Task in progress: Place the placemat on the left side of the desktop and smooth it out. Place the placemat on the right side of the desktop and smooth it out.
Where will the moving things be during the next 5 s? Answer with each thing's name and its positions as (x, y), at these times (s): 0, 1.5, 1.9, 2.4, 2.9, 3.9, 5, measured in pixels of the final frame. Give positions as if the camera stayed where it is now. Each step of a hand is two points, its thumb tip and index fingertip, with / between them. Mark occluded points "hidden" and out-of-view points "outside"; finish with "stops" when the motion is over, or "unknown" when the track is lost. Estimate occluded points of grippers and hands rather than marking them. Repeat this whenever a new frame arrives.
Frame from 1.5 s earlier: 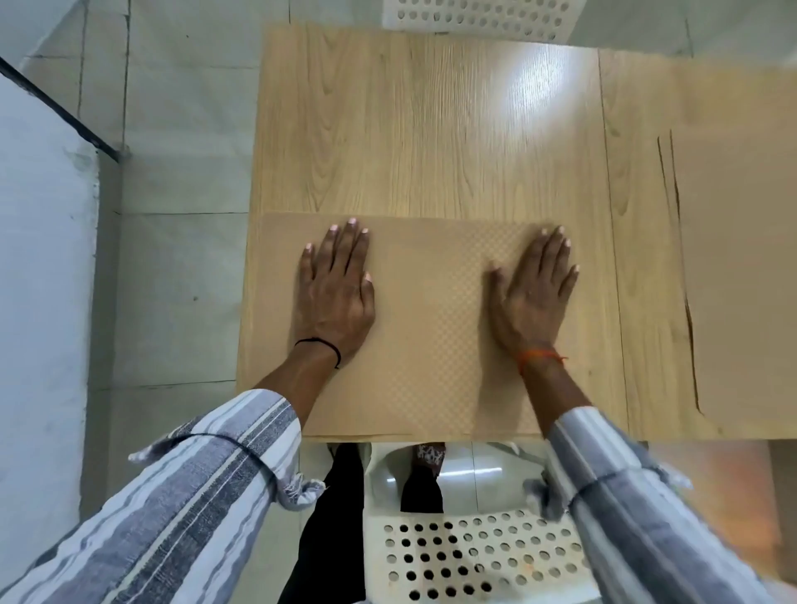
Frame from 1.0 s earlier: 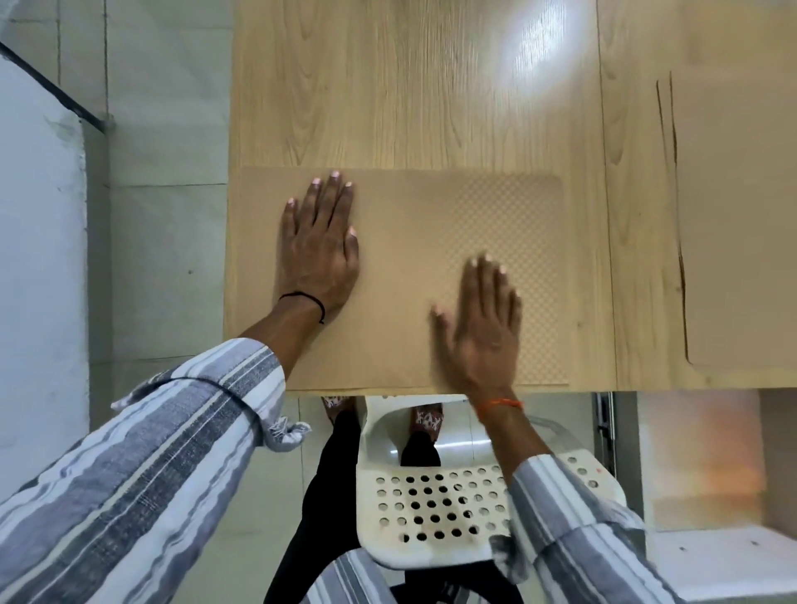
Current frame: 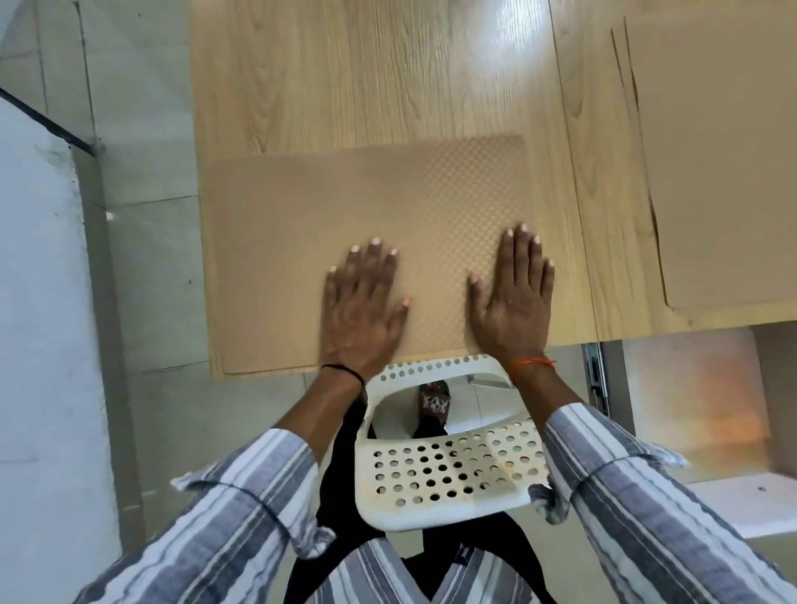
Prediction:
left hand: (401, 298)/(384, 251) (274, 186)/(249, 148) (274, 304)/(250, 260) (300, 281)/(287, 248) (577, 289)/(565, 291) (708, 259)/(663, 277) (728, 258)/(735, 251)
right hand: (479, 274)/(516, 235) (354, 288)/(372, 239) (354, 291)/(372, 241) (370, 279)/(382, 250) (611, 302)/(602, 289) (782, 297)/(774, 299) outside/(781, 309)

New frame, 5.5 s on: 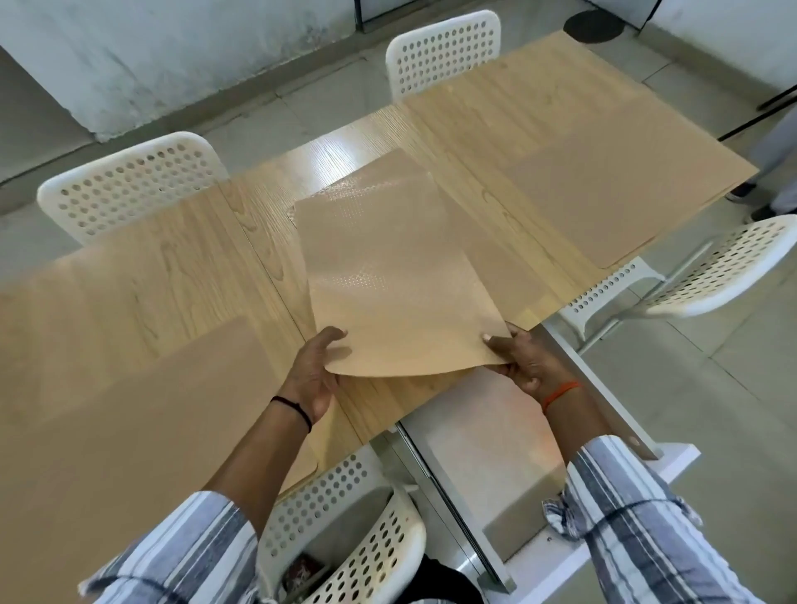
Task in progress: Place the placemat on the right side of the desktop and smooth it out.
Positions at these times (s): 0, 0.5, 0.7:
tan textured placemat: (392, 268) (403, 312) (404, 318)
left hand: (352, 335)/(350, 330) (332, 349)/(314, 303) (327, 342)/(327, 317)
right hand: (482, 339)/(479, 324) (490, 306)/(483, 320) (474, 320)/(476, 302)

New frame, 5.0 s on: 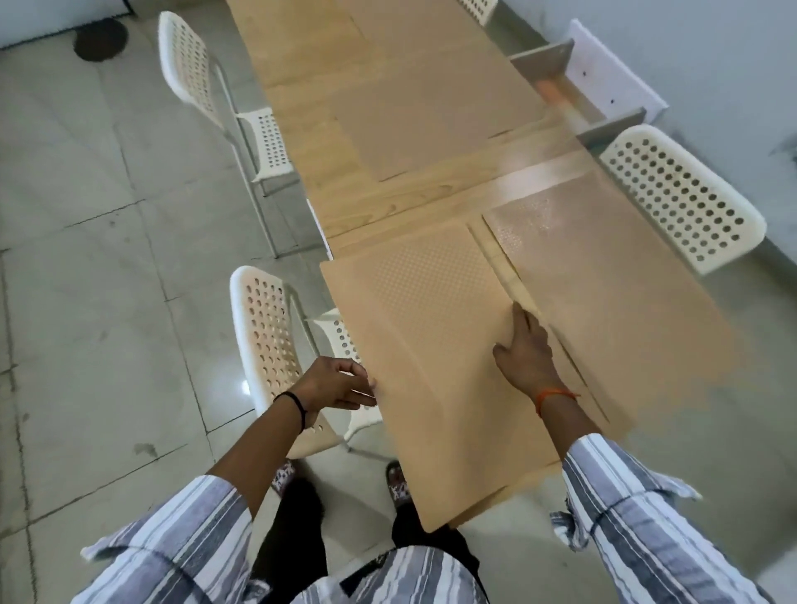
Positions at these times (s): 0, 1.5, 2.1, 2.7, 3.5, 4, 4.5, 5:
tan textured placemat: (446, 367) (456, 338) (459, 335) (458, 336) (465, 341) stops
left hand: (374, 384)/(367, 382) (368, 345)/(408, 332) (370, 347)/(411, 328) (371, 350)/(413, 330) (479, 321)/(502, 299) (487, 334)/(511, 303) (488, 321)/(516, 293) (485, 304)/(518, 286)
right hand: (498, 347)/(517, 306) (399, 429)/(434, 382) (405, 434)/(443, 390) (407, 417)/(444, 391) (464, 397)/(501, 391) (477, 380)/(520, 374) (491, 340)/(525, 333) (508, 353)/(549, 348)

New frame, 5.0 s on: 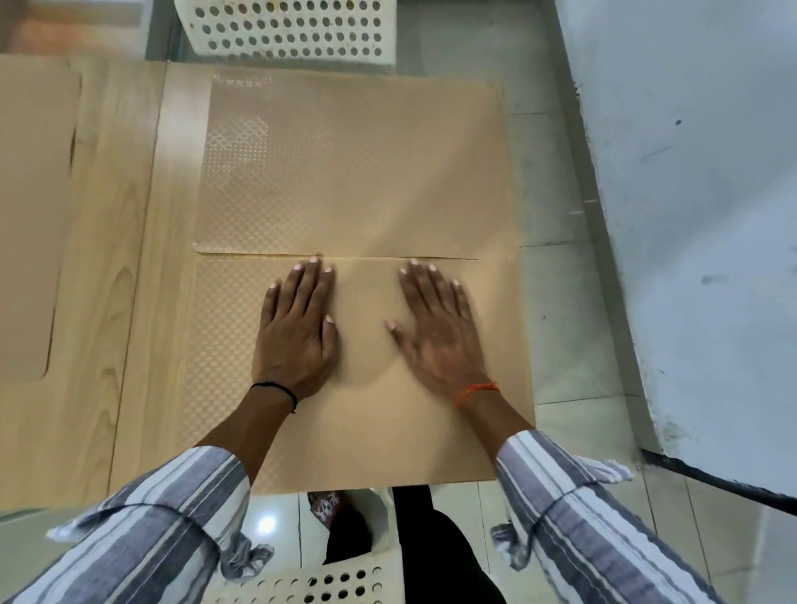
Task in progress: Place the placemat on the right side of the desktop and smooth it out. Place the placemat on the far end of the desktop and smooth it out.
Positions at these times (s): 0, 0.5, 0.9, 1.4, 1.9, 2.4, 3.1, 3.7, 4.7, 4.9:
left hand: (326, 317)/(322, 267) (327, 318)/(323, 268) (327, 319)/(325, 270) (327, 319)/(323, 270) (251, 312)/(221, 272) (245, 355)/(234, 310) (283, 392)/(268, 346) (282, 395)/(269, 349) outside outside
right hand: (395, 320)/(410, 273) (411, 342)/(454, 300) (448, 419)/(484, 373) (375, 338)/(395, 293) (372, 327)/(386, 285) (371, 330)/(384, 285) (423, 370)/(437, 327) (408, 440)/(405, 395) outside outside

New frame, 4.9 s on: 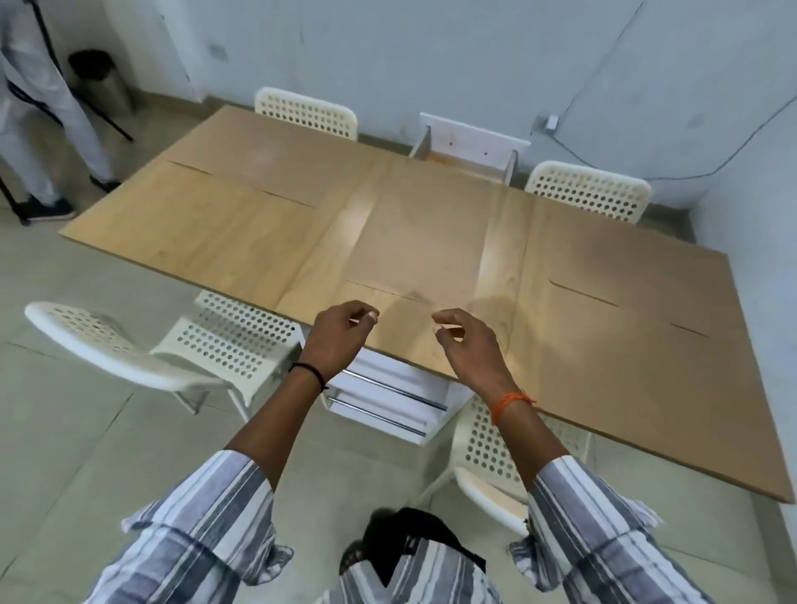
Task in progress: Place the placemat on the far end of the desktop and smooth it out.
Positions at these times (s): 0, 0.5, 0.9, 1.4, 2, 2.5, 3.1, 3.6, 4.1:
tan textured placemat: (423, 227) (423, 227) (423, 227) (428, 229) (426, 232) (421, 225) (423, 217) (388, 209) (252, 217)
left hand: (371, 315)/(377, 319) (379, 250)/(381, 250) (373, 239)/(357, 230) (368, 228)/(370, 228) (381, 217)/(379, 227) (371, 214)/(373, 205) (377, 190)/(375, 179) (318, 186)/(322, 192) (168, 221)/(165, 219)
right hand: (440, 329)/(432, 316) (459, 267)/(472, 258) (468, 254)/(481, 252) (474, 252)/(485, 250) (475, 255)/(473, 254) (468, 254)/(485, 255) (472, 247)/(480, 248) (449, 215)/(450, 202) (306, 197)/(304, 184)

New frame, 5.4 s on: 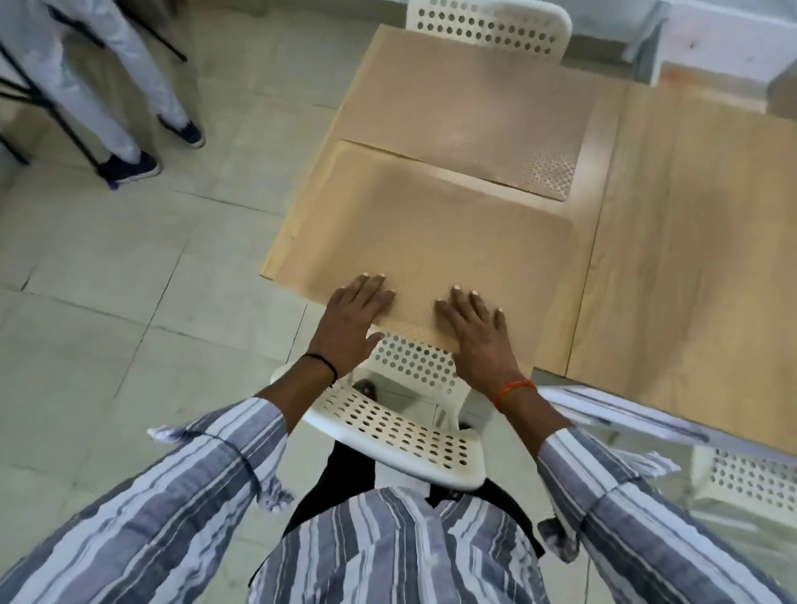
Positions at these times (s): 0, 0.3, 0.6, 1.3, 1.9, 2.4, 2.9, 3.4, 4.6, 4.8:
tan textured placemat: (426, 249) (414, 243) (413, 240) stops
left hand: (379, 337)/(385, 294) (357, 315)/(368, 273) (360, 310)/(370, 269) (357, 309)/(371, 267) (362, 298)/(371, 266) (366, 272)/(367, 257) (412, 202)/(407, 167) (399, 199)/(408, 166) (379, 196)/(385, 166) (320, 187)/(313, 162)
right hand: (462, 352)/(443, 298) (460, 343)/(434, 289) (424, 335)/(430, 292) (423, 326)/(431, 287) (427, 321)/(430, 285) (425, 310)/(433, 282) (450, 254)/(450, 257) (420, 199)/(429, 175) (420, 217)/(438, 187) (421, 215)/(440, 186)

